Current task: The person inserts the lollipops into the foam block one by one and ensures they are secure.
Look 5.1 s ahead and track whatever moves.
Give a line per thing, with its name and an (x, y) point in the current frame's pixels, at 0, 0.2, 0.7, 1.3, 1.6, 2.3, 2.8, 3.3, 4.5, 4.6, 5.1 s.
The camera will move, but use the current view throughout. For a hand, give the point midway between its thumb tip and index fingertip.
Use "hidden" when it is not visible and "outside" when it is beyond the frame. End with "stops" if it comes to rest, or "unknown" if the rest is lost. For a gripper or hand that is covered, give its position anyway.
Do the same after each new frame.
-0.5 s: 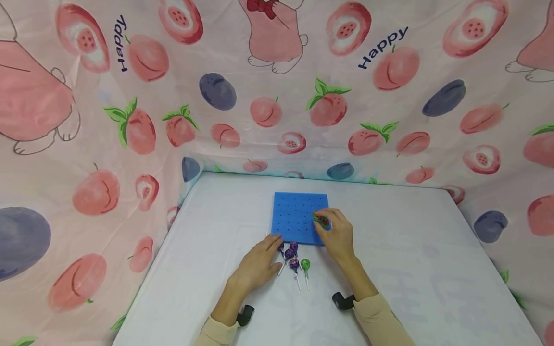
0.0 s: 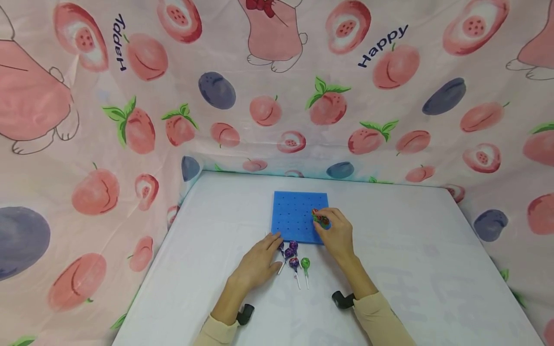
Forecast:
green lollipop: (306, 262) (306, 262) (306, 262) (306, 262) (306, 262) (306, 262) (305, 263) (305, 260) (306, 253) (305, 251) (303, 244)
right hand: (316, 219) (316, 220) (316, 220) (316, 220) (311, 225) (303, 252) (303, 260) (303, 263) (302, 256) (301, 255) (300, 246)

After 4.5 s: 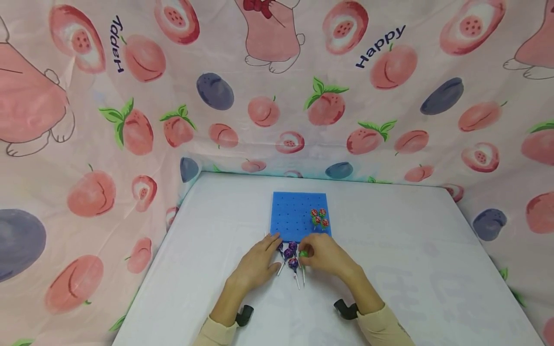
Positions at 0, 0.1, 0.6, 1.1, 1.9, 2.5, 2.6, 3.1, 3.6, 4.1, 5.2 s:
green lollipop: (305, 254) (304, 252) (302, 244) (302, 237) (306, 220) (307, 218) stops
right hand: (301, 257) (300, 255) (299, 246) (300, 240) (304, 222) (306, 219) stops

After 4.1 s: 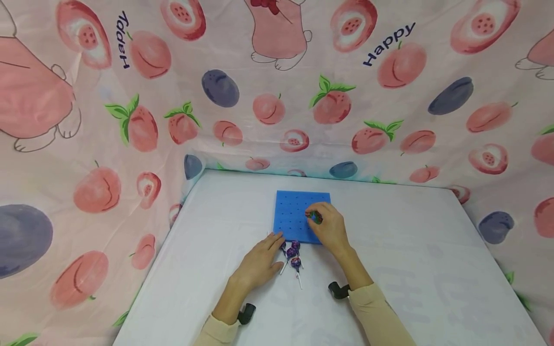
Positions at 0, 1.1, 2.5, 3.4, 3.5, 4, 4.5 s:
right hand: (309, 216) (309, 216) (329, 223) (332, 235) stops

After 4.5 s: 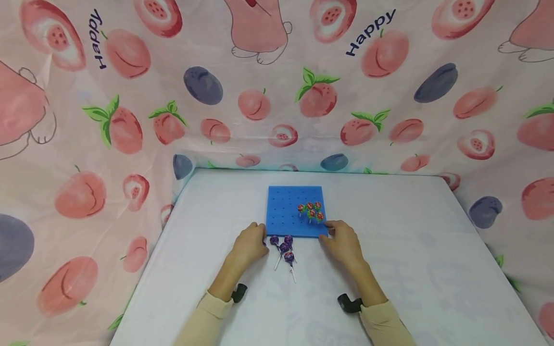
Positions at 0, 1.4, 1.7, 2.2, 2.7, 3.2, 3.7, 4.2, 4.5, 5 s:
purple lollipop: (264, 242) (249, 210) (251, 208) (257, 200) (261, 199) (265, 198) (267, 198) (269, 199) stops
left hand: (266, 244) (254, 210) (257, 206) (265, 200) (270, 198) (273, 197) (275, 197) (277, 198) stops

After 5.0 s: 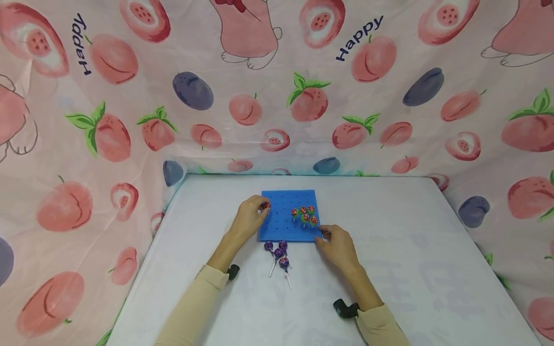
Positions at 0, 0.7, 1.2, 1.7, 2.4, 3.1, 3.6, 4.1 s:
left hand: (271, 206) (272, 206) (270, 206) (269, 209) (273, 232) (276, 243) stops

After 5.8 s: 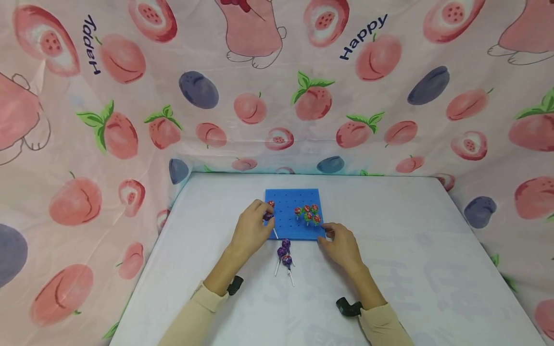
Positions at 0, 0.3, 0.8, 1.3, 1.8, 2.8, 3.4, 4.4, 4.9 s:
purple lollipop: (268, 217) (271, 214) (274, 212) (276, 210) (276, 208) (277, 204) stops
left hand: (275, 216) (276, 215) (280, 214) (282, 211) (282, 209) stops

